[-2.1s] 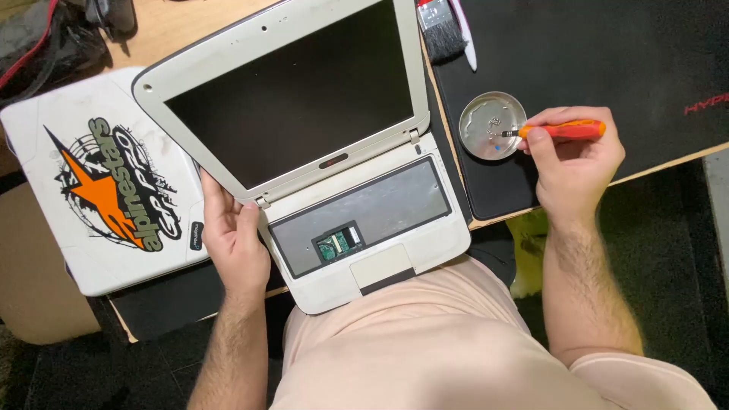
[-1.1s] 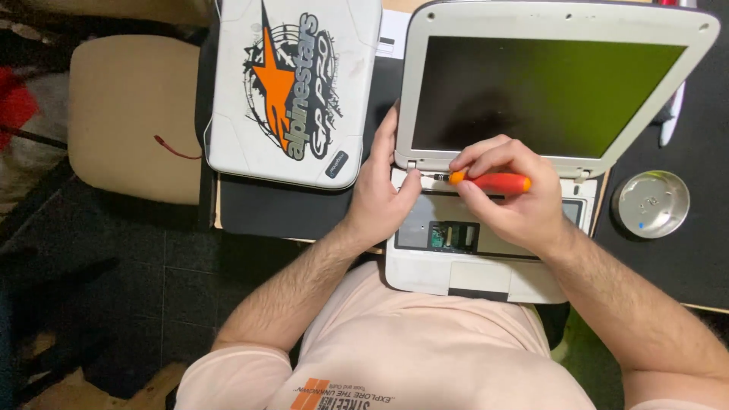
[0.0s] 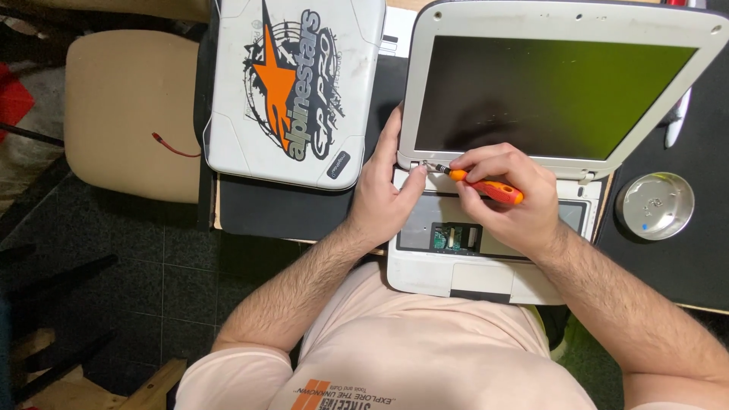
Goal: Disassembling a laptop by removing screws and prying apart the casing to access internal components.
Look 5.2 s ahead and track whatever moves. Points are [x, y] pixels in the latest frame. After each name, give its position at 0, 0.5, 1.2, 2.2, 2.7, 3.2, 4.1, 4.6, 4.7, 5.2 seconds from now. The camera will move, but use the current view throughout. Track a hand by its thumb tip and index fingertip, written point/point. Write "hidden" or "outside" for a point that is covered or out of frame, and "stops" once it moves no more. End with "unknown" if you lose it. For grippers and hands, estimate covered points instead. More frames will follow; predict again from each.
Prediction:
white laptop with keyboard removed: [524, 143] [516, 148] [469, 148] stops
orange and red screwdriver: [476, 183] [504, 201] [579, 250] [448, 234] [442, 234] stops
left hand: [418, 170]/[398, 105] [419, 165]/[400, 106] [399, 184]/[373, 152] [402, 214]/[384, 184] [403, 214]/[384, 184] [404, 214]/[385, 183] [403, 212]/[384, 189] [402, 211]/[382, 196] [404, 212]/[384, 192] [398, 220]/[383, 197]
right hand: [457, 186]/[468, 179] [478, 195]/[491, 198] [564, 232]/[604, 239] [443, 232]/[438, 235] [434, 232]/[433, 234] [434, 236]/[432, 237] [433, 248]/[468, 257] [432, 241]/[447, 237] [436, 240]/[452, 241] [439, 242]/[451, 239]

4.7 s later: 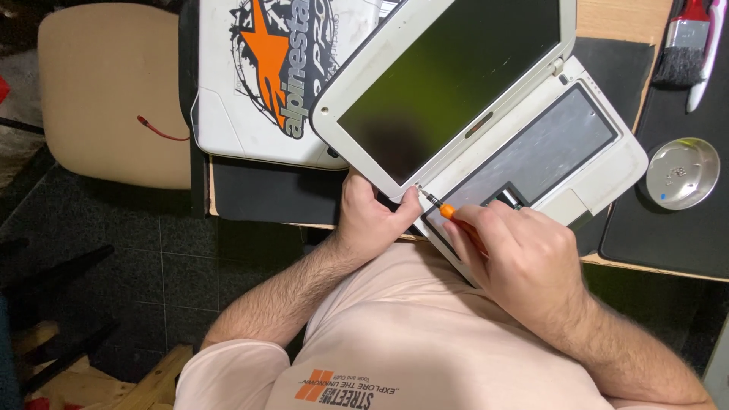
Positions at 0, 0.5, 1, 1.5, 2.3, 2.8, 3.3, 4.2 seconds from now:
orange and red screwdriver: [453, 216] [454, 215] [464, 189] [460, 184] [457, 177] [460, 177] [465, 195] [459, 198]
left hand: [411, 191]/[390, 169] [405, 199]/[389, 175] [410, 205]/[388, 173] [411, 206]/[389, 171] [412, 203]/[386, 172] [414, 191]/[384, 169] [415, 187]/[384, 172] [415, 195]/[386, 177]
right hand: [449, 219]/[466, 220] [452, 221]/[465, 218] [468, 192]/[464, 189] [471, 175]/[461, 184] [471, 171]/[456, 184] [474, 172]/[463, 180] [471, 194]/[463, 193] [462, 200]/[459, 198]

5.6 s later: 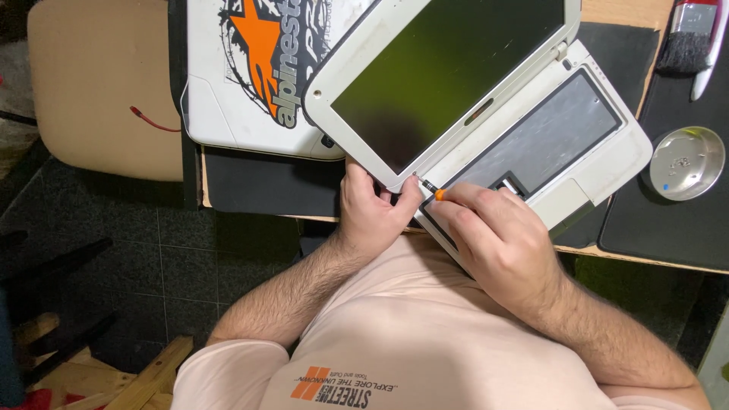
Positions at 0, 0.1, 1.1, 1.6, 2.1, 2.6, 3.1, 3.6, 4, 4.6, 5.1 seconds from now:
right hand: [451, 198]/[436, 210] [450, 198]/[435, 208] [435, 213]/[465, 194] [448, 202]/[461, 192] [447, 224]/[472, 195] [461, 200]/[490, 223] [456, 207]/[479, 217] [450, 201]/[451, 202] [446, 200]/[452, 202] [448, 200]/[460, 196] [452, 194]/[446, 206]

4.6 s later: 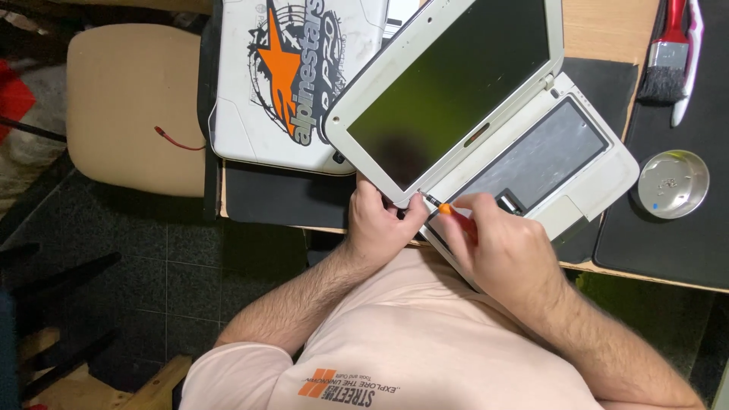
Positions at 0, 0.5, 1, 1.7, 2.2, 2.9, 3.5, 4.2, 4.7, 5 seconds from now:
white laptop with keyboard removed: [474, 134] [475, 134] [473, 134] [473, 224] [482, 282] [491, 269] [501, 274] [502, 269] stops
orange and red screwdriver: [452, 215] [444, 208] [508, 200] [692, 205] [634, 238] [598, 227] outside outside outside [665, 159]
left hand: [416, 202]/[389, 184] [417, 201]/[390, 185] [391, 185]/[385, 179] [374, 164]/[390, 156] [408, 217]/[393, 227] [408, 238]/[398, 210] [443, 181]/[448, 149] [437, 153]/[451, 138] [438, 155]/[451, 143] [434, 155]/[444, 143]
right hand: [449, 212]/[461, 208] [453, 206]/[448, 217] [487, 214]/[499, 190] [679, 208]/[638, 179] [585, 255]/[614, 259] [579, 249]/[595, 242] outside outside outside [627, 156]/[671, 148]

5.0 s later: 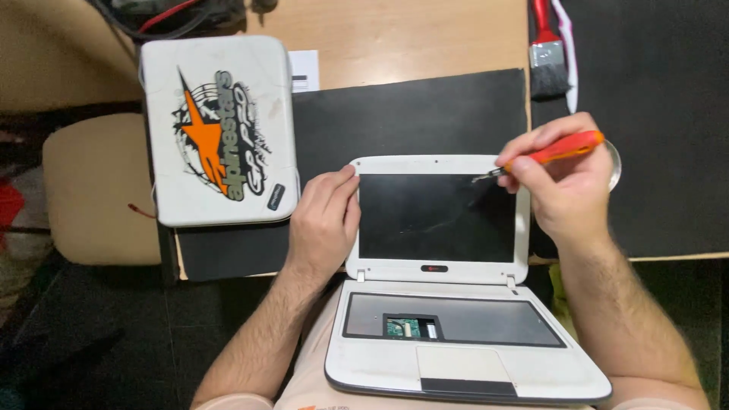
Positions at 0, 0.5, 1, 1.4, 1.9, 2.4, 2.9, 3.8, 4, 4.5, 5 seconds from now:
orange and red screwdriver: [542, 155] [383, 118] [382, 119] [381, 120] [380, 121] [383, 119] [369, 140] [349, 163] [345, 155] stops
right hand: [513, 157]/[543, 145] [372, 131]/[378, 82] [365, 130]/[374, 95] [366, 132]/[373, 96] [365, 132]/[373, 97] [366, 134]/[375, 92] [362, 151]/[358, 117] [349, 158]/[340, 149] [345, 162]/[331, 147] [356, 157]/[352, 144] [348, 161]/[339, 145]

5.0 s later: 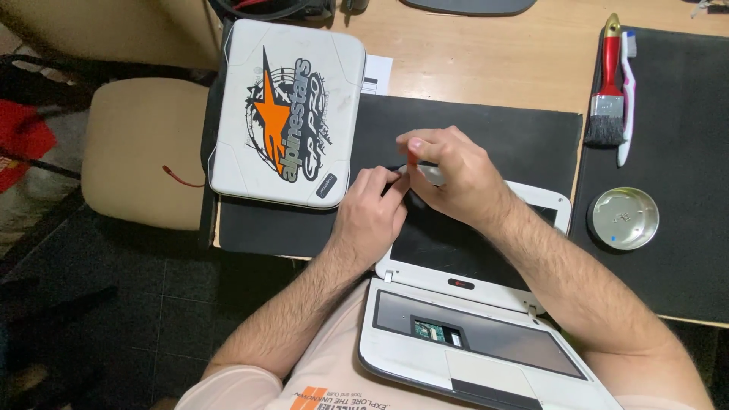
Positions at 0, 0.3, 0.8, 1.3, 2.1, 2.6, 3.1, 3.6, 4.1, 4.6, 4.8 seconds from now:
right hand: [405, 164]/[407, 146] [407, 168]/[413, 143] [408, 164]/[406, 145] [413, 167]/[424, 145] [412, 161]/[414, 143] [413, 162]/[415, 146] [414, 165]/[421, 148] [408, 162]/[408, 142] [418, 161]/[430, 139] [412, 160]/[419, 137] [411, 165]/[417, 149]

